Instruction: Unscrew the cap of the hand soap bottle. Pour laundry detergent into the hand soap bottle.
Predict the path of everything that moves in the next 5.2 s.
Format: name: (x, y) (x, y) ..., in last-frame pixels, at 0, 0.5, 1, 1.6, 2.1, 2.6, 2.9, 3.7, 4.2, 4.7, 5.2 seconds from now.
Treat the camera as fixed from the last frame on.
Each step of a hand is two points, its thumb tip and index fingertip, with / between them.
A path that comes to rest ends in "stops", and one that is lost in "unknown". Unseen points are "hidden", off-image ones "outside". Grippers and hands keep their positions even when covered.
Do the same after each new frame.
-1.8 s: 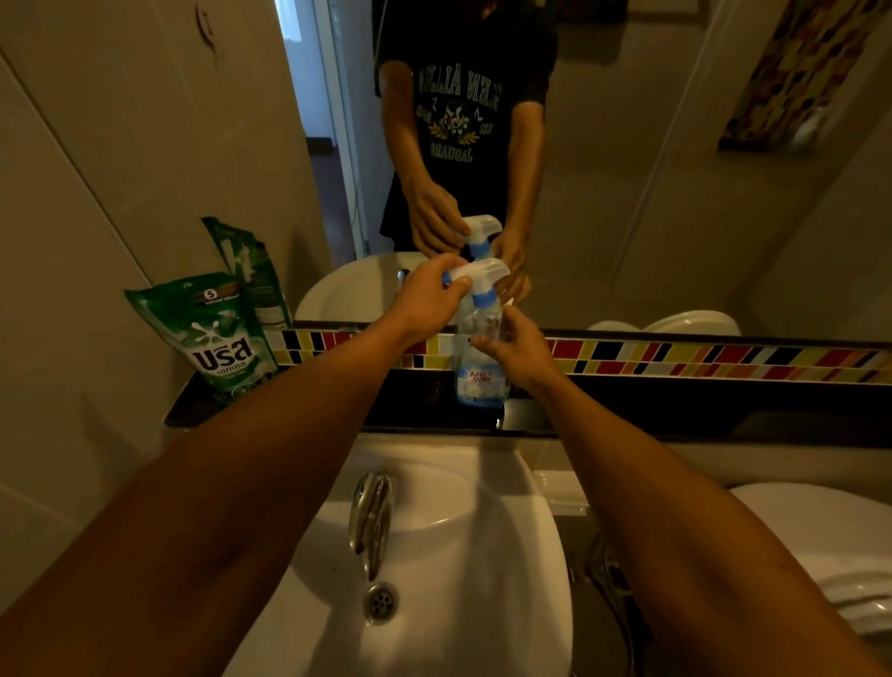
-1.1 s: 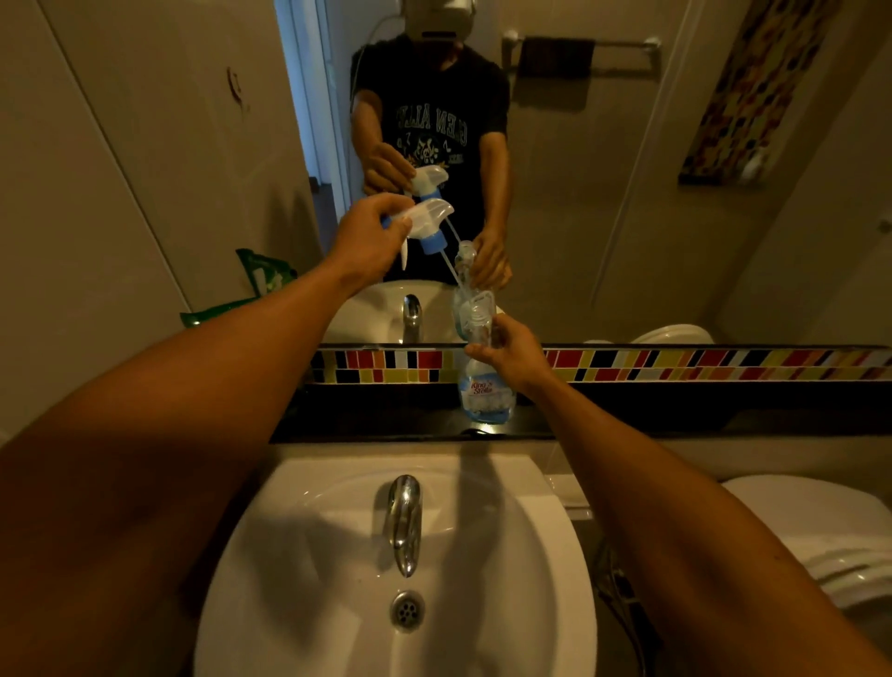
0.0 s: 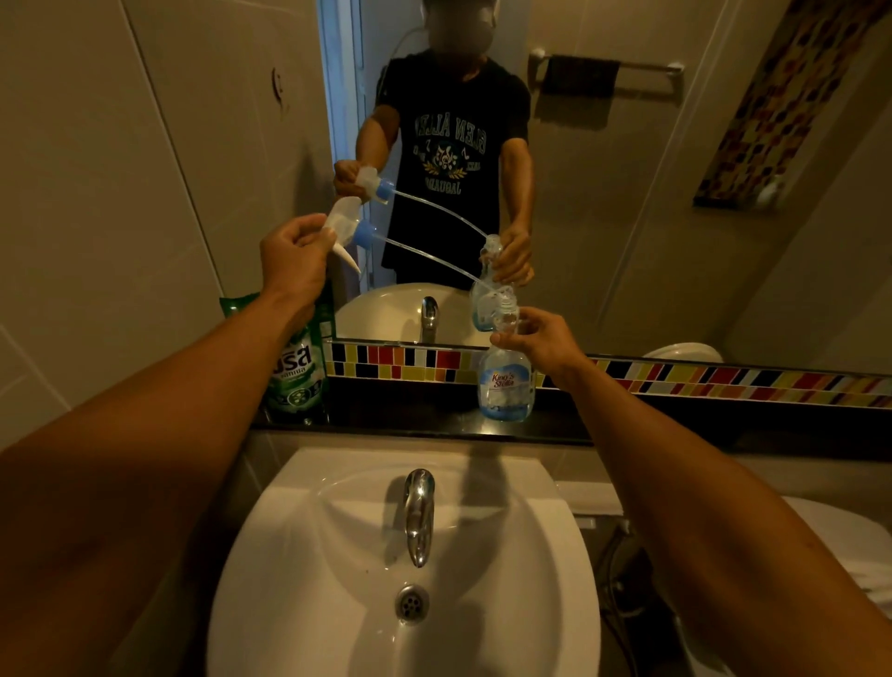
clear plastic bottle with blue label: (505, 368) (500, 372) (483, 381) (436, 373) (435, 374) (441, 368) stops
white and blue spray nozzle: (347, 226) (345, 288) (360, 380) (371, 392) (375, 391) (371, 392) (371, 392) (371, 392) (371, 392) hidden hidden
green laundry detergent pouch: (290, 356) (290, 356) (290, 356) (290, 356) (290, 356) (290, 356) (290, 356) (193, 285) (189, 268) (284, 296) (375, 363)
left hand: (330, 231)/(328, 216) (334, 299)/(327, 288) (351, 392)/(347, 385) (361, 401)/(354, 397) (363, 401)/(360, 397) (309, 394)/(307, 384) (263, 371)/(244, 339) (255, 343)/(257, 344) (281, 302)/(288, 299) (343, 286)/(346, 279) (352, 311)/(351, 268)
right hand: (495, 339)/(499, 319) (498, 344)/(504, 326) (483, 354)/(492, 333) (431, 358)/(437, 334) (436, 364)/(447, 330) (400, 389)/(410, 364) (344, 381)/(355, 346) (321, 341)/(313, 342) (356, 332)/(355, 310) (362, 374)/(427, 311) (370, 394)/(426, 335)

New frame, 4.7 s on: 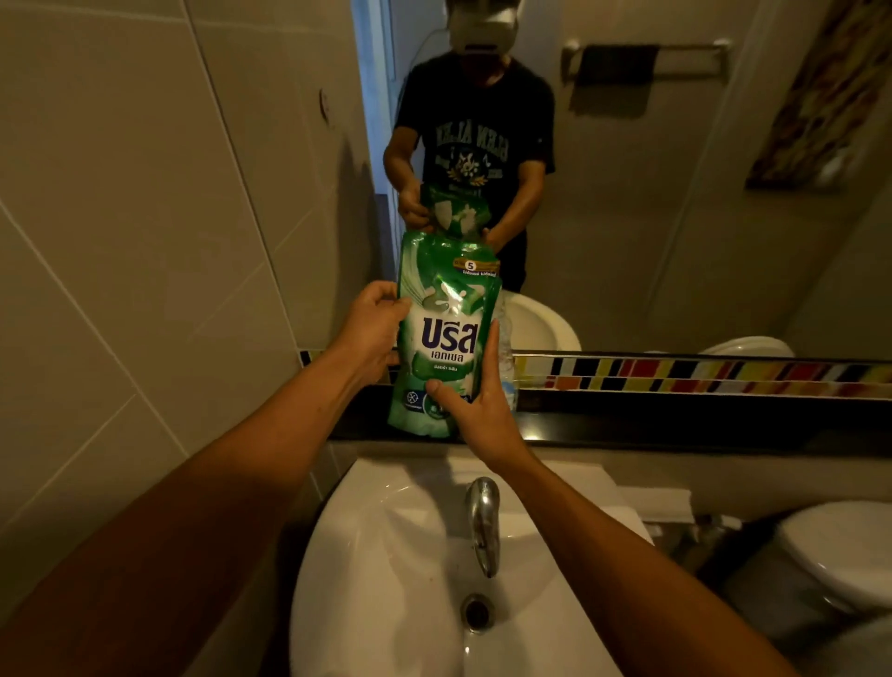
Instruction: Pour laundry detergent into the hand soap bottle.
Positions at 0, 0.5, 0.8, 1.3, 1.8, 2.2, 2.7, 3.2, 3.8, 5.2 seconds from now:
green laundry detergent pouch: (443, 332) (451, 360) (447, 367) (446, 362) (444, 359) (446, 357) (445, 353) (442, 350) (441, 348) (435, 343)
left hand: (409, 299)/(411, 291) (419, 323)/(414, 280) (418, 328)/(414, 287) (423, 320)/(422, 279) (423, 317)/(428, 278) (424, 310)/(431, 274) (428, 308)/(434, 271) (428, 301)/(434, 264) (430, 298)/(440, 261) (430, 289)/(440, 254)
right hand: (431, 386)/(493, 319) (440, 405)/(491, 344) (437, 408)/(484, 350) (431, 399)/(476, 348) (430, 393)/(479, 347) (431, 388)/(484, 340) (431, 384)/(479, 342) (430, 379)/(477, 339) (428, 374)/(474, 338) (421, 368)/(469, 337)

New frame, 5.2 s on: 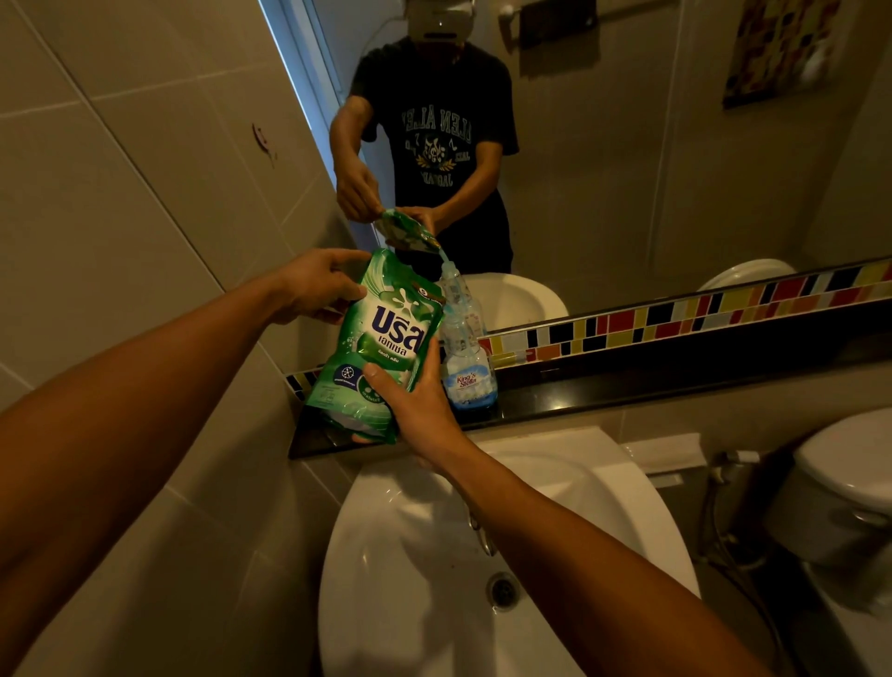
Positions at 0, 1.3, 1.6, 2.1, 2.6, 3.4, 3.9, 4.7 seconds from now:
green laundry detergent pouch: (381, 345) (378, 339) (378, 339) (381, 342) (401, 359) (399, 384) (314, 390) (303, 378)
left hand: (363, 294)/(369, 258) (361, 287)/(370, 252) (363, 286)/(372, 251) (365, 291)/(370, 255) (367, 328)/(364, 289) (361, 372)/(364, 369) (271, 390)/(273, 387) (271, 387)/(260, 386)
right hand: (365, 372)/(414, 332) (359, 361)/(410, 321) (359, 362)/(406, 321) (369, 371)/(415, 329) (387, 402)/(439, 341) (431, 382)/(439, 345) (348, 371)/(342, 368) (336, 366)/(332, 349)

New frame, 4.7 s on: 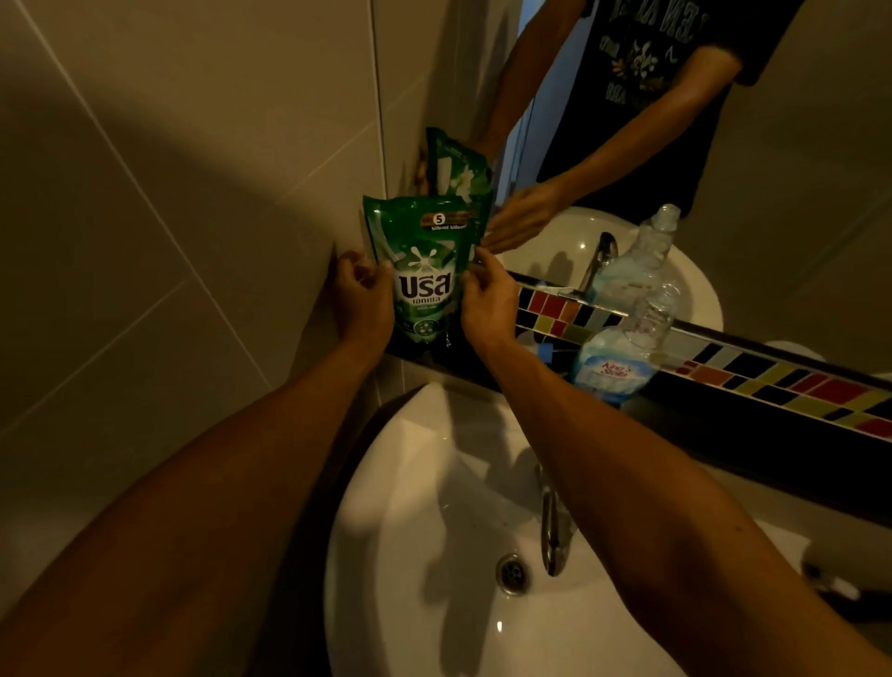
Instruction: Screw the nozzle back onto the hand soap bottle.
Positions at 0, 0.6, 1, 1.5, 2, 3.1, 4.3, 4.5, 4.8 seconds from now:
clear plastic bottle with blue label: (624, 350) (624, 350) (624, 350) (617, 348) (645, 378) (732, 487) (702, 464) (703, 464) (695, 455)
white and blue spray nozzle: (538, 350) (538, 350) (538, 350) (540, 351) (530, 308) (630, 142) (759, 293) (757, 287) (760, 284)
left hand: (386, 265)/(371, 255) (502, 367)/(483, 342) (531, 362)/(503, 340) (545, 365)/(523, 346) (534, 324)/(512, 294) (635, 173)/(613, 104) (773, 331)/(765, 252) (754, 324)/(760, 243) (784, 316)/(760, 237)
right hand: (471, 277)/(472, 251) (583, 395)/(601, 370) (635, 365)/(684, 333) (619, 331)/(639, 308) (648, 349)/(663, 328) (714, 432)/(737, 411) (683, 394)/(714, 369) (684, 389)/(715, 365) (674, 382)/(700, 354)

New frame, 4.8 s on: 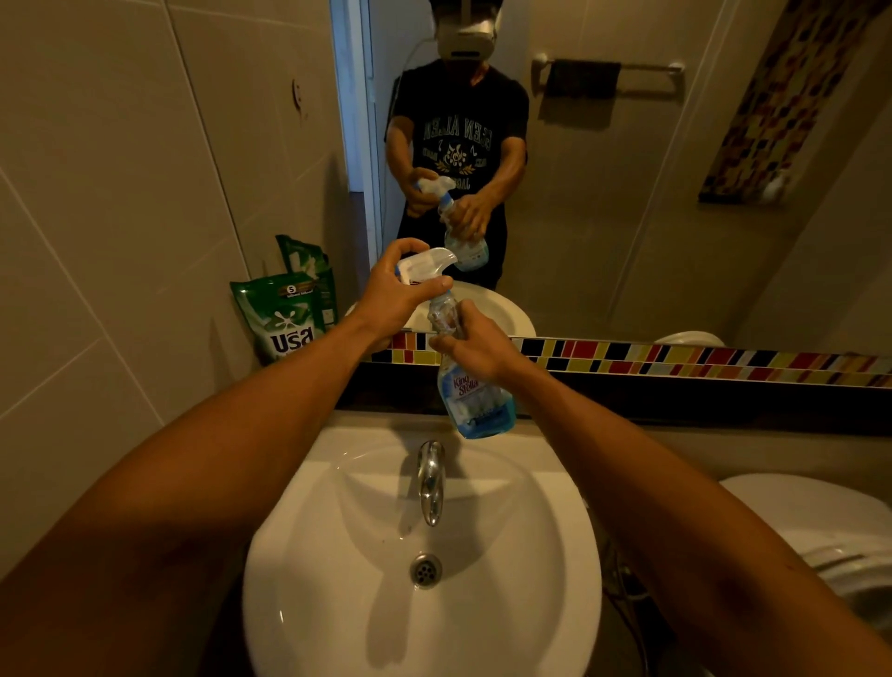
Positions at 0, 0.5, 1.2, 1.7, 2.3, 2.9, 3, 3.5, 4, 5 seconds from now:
clear plastic bottle with blue label: (470, 382) (463, 376) (461, 368) stops
right hand: (431, 335)/(444, 319) (426, 327)/(438, 313) (425, 319)/(440, 306) (429, 320)/(442, 307) (425, 319)/(437, 306) stops

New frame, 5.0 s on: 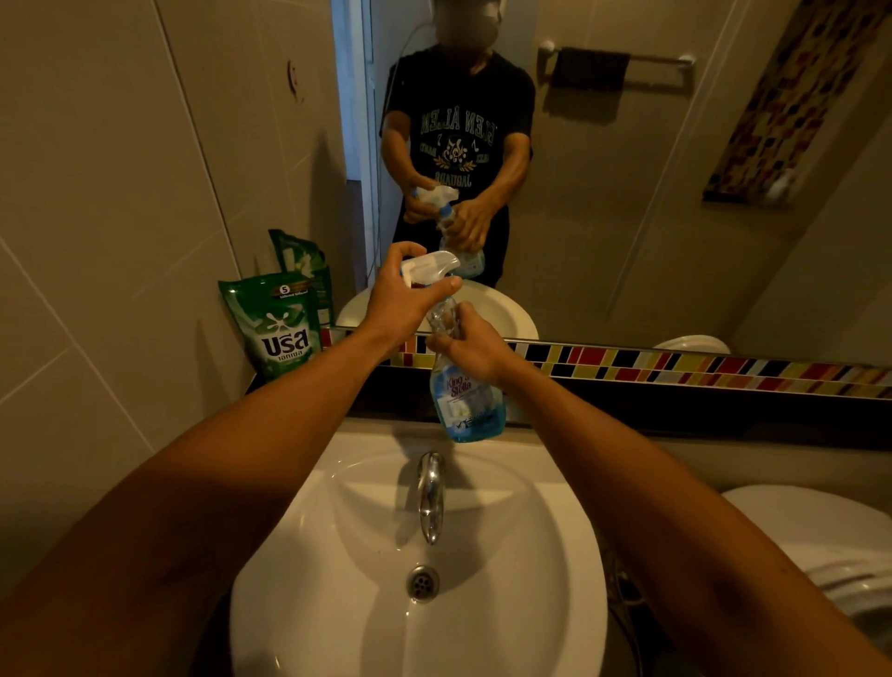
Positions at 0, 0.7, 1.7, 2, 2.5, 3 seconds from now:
clear plastic bottle with blue label: (463, 384) (461, 387) (465, 383) (465, 373) (470, 359) (470, 360)
white and blue spray nozzle: (431, 269) (427, 272) (456, 303) (465, 302) (475, 294) (475, 295)
left hand: (456, 283)/(426, 254) (444, 291)/(427, 258) (425, 341)/(420, 306) (443, 380)/(432, 358) (462, 364)/(457, 351) (461, 365)/(457, 352)
right hand: (429, 336)/(439, 317) (425, 341)/(433, 321) (451, 356)/(452, 334) (456, 351)/(459, 328) (466, 336)/(470, 310) (467, 340)/(473, 316)

